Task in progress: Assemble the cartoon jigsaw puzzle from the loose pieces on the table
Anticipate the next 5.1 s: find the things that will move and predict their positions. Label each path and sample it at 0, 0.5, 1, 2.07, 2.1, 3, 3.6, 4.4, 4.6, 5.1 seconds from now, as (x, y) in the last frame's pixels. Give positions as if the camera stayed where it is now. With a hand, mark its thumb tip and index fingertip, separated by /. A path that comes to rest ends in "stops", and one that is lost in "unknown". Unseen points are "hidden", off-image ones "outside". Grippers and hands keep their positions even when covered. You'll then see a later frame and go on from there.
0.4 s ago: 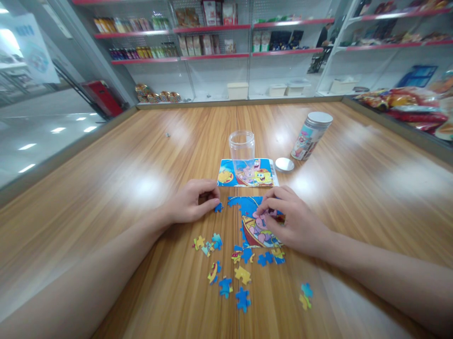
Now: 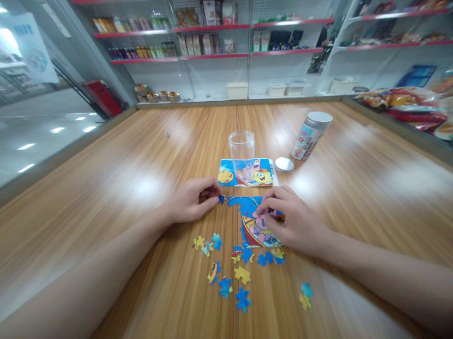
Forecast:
left hand: (218, 200)/(219, 198) (222, 203)/(224, 199) (223, 204)/(221, 201) (223, 203)/(227, 203) (224, 204)/(228, 203) (216, 190)/(211, 187) (222, 201)/(224, 201) (225, 204)/(236, 202) (225, 204)/(237, 201) (238, 225)/(252, 217)

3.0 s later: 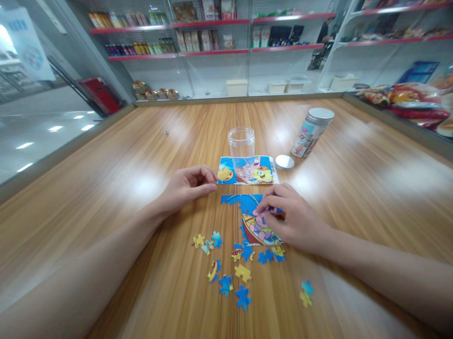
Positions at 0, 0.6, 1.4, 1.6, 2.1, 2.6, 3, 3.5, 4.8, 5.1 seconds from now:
left hand: (216, 188)/(211, 185) (222, 199)/(224, 199) (225, 202)/(236, 200) (225, 202)/(237, 199) (238, 223)/(252, 215) (245, 236)/(261, 230) (243, 237)/(261, 232) (244, 234)/(260, 231) (244, 236)/(263, 234) (245, 236)/(264, 235)
right hand: (266, 213)/(260, 215) (267, 213)/(260, 215) (268, 212)/(260, 215) (268, 218)/(260, 216) (269, 221)/(259, 215) (269, 212)/(261, 208) (271, 209)/(261, 209) (272, 207)/(262, 207) (269, 226)/(257, 211) (269, 226)/(257, 211)

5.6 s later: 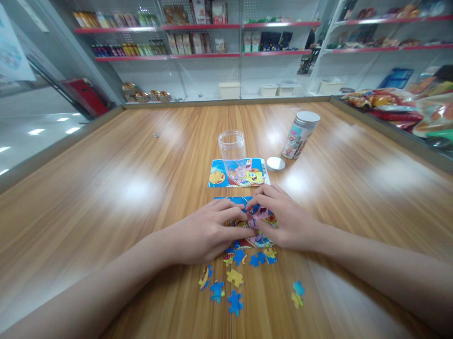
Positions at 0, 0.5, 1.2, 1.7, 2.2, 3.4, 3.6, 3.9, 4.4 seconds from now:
left hand: (238, 240)/(262, 235) (238, 240)/(259, 236) (240, 242)/(260, 236) (209, 188)/(216, 186) (212, 202)/(225, 204) (215, 197)/(211, 198) (215, 195)/(210, 198) (213, 194)/(210, 199) (210, 198)/(209, 205)
right hand: (259, 220)/(250, 214) (262, 210)/(254, 210) (261, 213)/(253, 211) (267, 206)/(262, 209) (264, 207)/(258, 210) (276, 206)/(271, 212) (277, 207)/(271, 213) (275, 208)/(272, 216) (274, 207)/(270, 213)

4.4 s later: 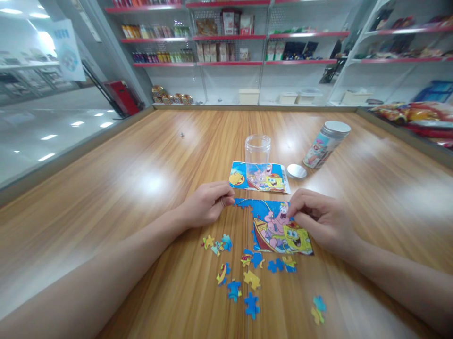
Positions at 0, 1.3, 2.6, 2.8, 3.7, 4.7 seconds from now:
left hand: (230, 197)/(228, 204) (242, 241)/(264, 225) (233, 199)/(242, 197) (233, 198)/(242, 197) (209, 251)/(208, 244) (206, 260)/(204, 243)
right hand: (294, 214)/(290, 220) (298, 261)/(286, 268) (296, 264)/(282, 271) (295, 263)/(281, 271) (295, 260)/(285, 269) (294, 260)/(285, 269)

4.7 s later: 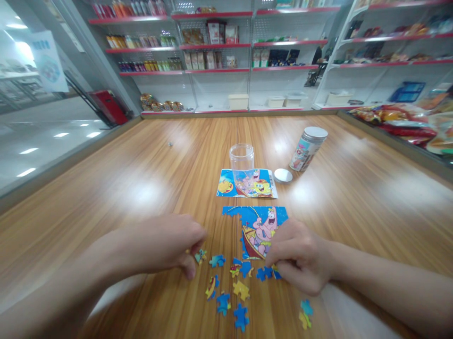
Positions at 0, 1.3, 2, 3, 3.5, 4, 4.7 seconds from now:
blue and teal puzzle piece: (217, 261) (223, 222) (225, 218) stops
solid blue puzzle piece: (241, 317) (241, 317) (241, 317) (241, 317) (241, 317) (241, 317) (248, 326)
left hand: (197, 273)/(194, 256) (220, 226)/(218, 223) (221, 221)/(222, 216) (215, 213)/(227, 213) (198, 196)/(202, 204) (207, 207)/(210, 213) (208, 207)/(212, 213)
right hand: (282, 266)/(273, 276) (279, 262)/(268, 271) (279, 263)/(268, 271) (280, 263)/(270, 272) (277, 252)/(266, 259) (278, 268)/(263, 273) outside/(260, 329)

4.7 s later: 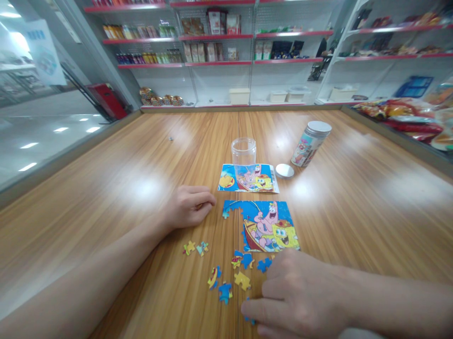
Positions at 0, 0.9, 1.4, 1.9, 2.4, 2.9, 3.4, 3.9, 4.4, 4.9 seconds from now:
teal and yellow puzzle piece: (202, 248) (202, 248) (212, 240) (219, 236) (223, 230) (224, 230) (224, 232) (227, 219) stops
left hand: (210, 201)/(213, 207) (207, 205)/(212, 210) (211, 249)/(208, 239) (213, 241)/(214, 234) (219, 239)/(223, 226) (222, 238)/(222, 228) (219, 236)/(221, 230) (223, 226)/(224, 220) (221, 228)/(229, 214) (216, 225)/(228, 219)
right hand: (263, 329)/(260, 316) (275, 231)/(269, 233) (269, 222)/(265, 227) (266, 222)/(263, 228) (265, 222)/(262, 227) (265, 223)/(261, 226) (266, 222)/(261, 227) (267, 221)/(265, 227) (271, 222)/(270, 229) (270, 223)/(269, 230)

